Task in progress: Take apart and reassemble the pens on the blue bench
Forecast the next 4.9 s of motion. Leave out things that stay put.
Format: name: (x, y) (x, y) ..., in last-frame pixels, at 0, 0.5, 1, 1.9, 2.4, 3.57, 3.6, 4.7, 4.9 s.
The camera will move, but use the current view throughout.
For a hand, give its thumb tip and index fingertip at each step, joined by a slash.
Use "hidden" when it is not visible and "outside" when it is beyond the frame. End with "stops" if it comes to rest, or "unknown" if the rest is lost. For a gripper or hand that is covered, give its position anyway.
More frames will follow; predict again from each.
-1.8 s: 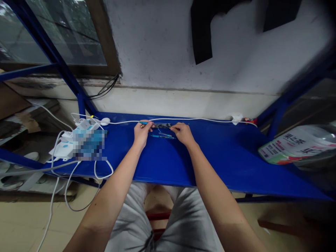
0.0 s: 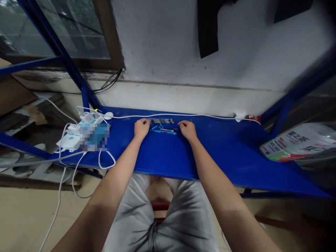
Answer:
left hand: (149, 120)/(150, 125) (148, 123)/(150, 123) (158, 125)/(162, 124) (160, 125)/(163, 126) (160, 125)/(162, 127) (162, 124)/(163, 123) stops
right hand: (181, 125)/(177, 125) (180, 125)/(177, 125) (175, 124)/(172, 124) (170, 125)/(168, 128) stops

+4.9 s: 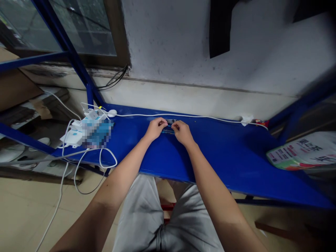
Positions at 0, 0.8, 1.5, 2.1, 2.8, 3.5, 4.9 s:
left hand: (167, 124)/(167, 124) (160, 126)/(161, 128) (161, 127)/(163, 129) (159, 125)/(162, 126) (159, 125)/(161, 127) (157, 126)/(158, 124) (156, 114)/(150, 119)
right hand: (174, 127)/(171, 128) (178, 129)/(176, 128) (177, 130)/(175, 131) (182, 129)/(178, 127) (182, 129)/(179, 130) (180, 128)/(177, 129) (177, 126)/(175, 128)

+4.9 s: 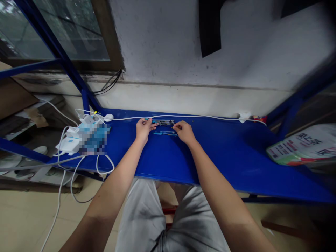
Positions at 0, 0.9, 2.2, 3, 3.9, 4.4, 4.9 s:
blue pen: (148, 122) (151, 123) (144, 124) (159, 121) (160, 120) (160, 121) (159, 123)
left hand: (152, 116)/(147, 121) (156, 118)/(150, 121) (147, 119)/(142, 121) (158, 117)/(155, 117) (159, 117)/(158, 116) (158, 116)/(157, 115) (158, 116)/(155, 118)
right hand: (175, 127)/(173, 129) (172, 126)/(169, 127) (174, 129)/(171, 132) (172, 127)/(168, 128) (168, 128)/(167, 129) (166, 129)/(165, 130) (165, 130)/(163, 130)

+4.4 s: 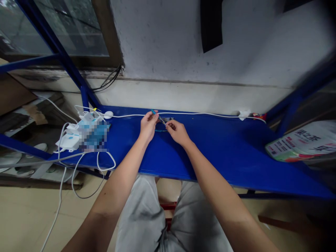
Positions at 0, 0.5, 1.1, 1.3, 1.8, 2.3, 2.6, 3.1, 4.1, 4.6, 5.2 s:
blue pen: (160, 118) (157, 122) (158, 125) (158, 128) (158, 127) (164, 126) (165, 125) (163, 126) (161, 126) (164, 132) (162, 133)
left hand: (158, 113)/(157, 112) (158, 114)/(155, 115) (158, 113)/(157, 115) (159, 114)/(158, 117) (160, 117)/(158, 117) (143, 109)/(159, 114) (144, 110)/(161, 114) (144, 110)/(161, 114) (158, 118)/(157, 117) (157, 126)/(160, 127) (158, 122)/(156, 122)
right hand: (166, 126)/(165, 127) (165, 127)/(163, 128) (164, 128)/(162, 128) (165, 128)/(165, 132) (178, 113)/(172, 117) (182, 114)/(175, 117) (183, 113)/(174, 116) (183, 115)/(176, 116) (174, 120)/(172, 119) (176, 128)/(173, 129) (179, 125)/(177, 120)

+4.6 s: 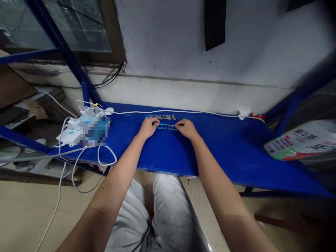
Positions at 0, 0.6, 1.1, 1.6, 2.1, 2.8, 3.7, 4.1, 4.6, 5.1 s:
black and clear pen: (165, 118) (165, 118) (166, 117) (162, 118) (160, 117) (160, 115) (160, 115) (159, 117) (158, 117) (153, 114)
left hand: (158, 123)/(161, 123) (159, 119)/(157, 119) (156, 119)/(155, 116) (156, 111)/(154, 113) (159, 113)/(158, 114) (161, 114)/(159, 110) (163, 115)/(159, 113) (164, 117)/(160, 114) (162, 113)/(157, 118) (158, 111)/(154, 114)
right hand: (176, 125)/(174, 126) (180, 122)/(177, 117) (177, 122)/(176, 116) (168, 120)/(167, 123) (166, 122)/(165, 126) (166, 124)/(164, 125) (167, 123)/(164, 122) (167, 124)/(164, 123) (167, 124)/(164, 122) (169, 123)/(167, 121)

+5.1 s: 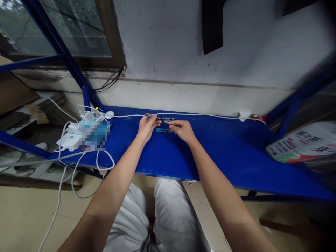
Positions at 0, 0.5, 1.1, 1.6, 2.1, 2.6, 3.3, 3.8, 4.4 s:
black pen tip section with refill: (171, 124) (179, 125) (179, 125) (177, 125) (177, 124) (178, 124) (175, 127) stops
left hand: (158, 114)/(154, 117) (157, 118)/(152, 118) (158, 119)/(152, 119) (157, 119)/(152, 119) (155, 120)/(152, 119) (155, 118)/(152, 118) (155, 113)/(153, 115) (157, 120)/(159, 120) (158, 124)/(159, 124)
right hand: (169, 126)/(167, 124) (177, 126)/(176, 126) (176, 126)/(175, 125) (176, 127)/(173, 126) (174, 127)/(172, 125) (175, 127)/(174, 125) (175, 122)/(171, 123) (180, 123)/(175, 123) (180, 122)/(176, 119)

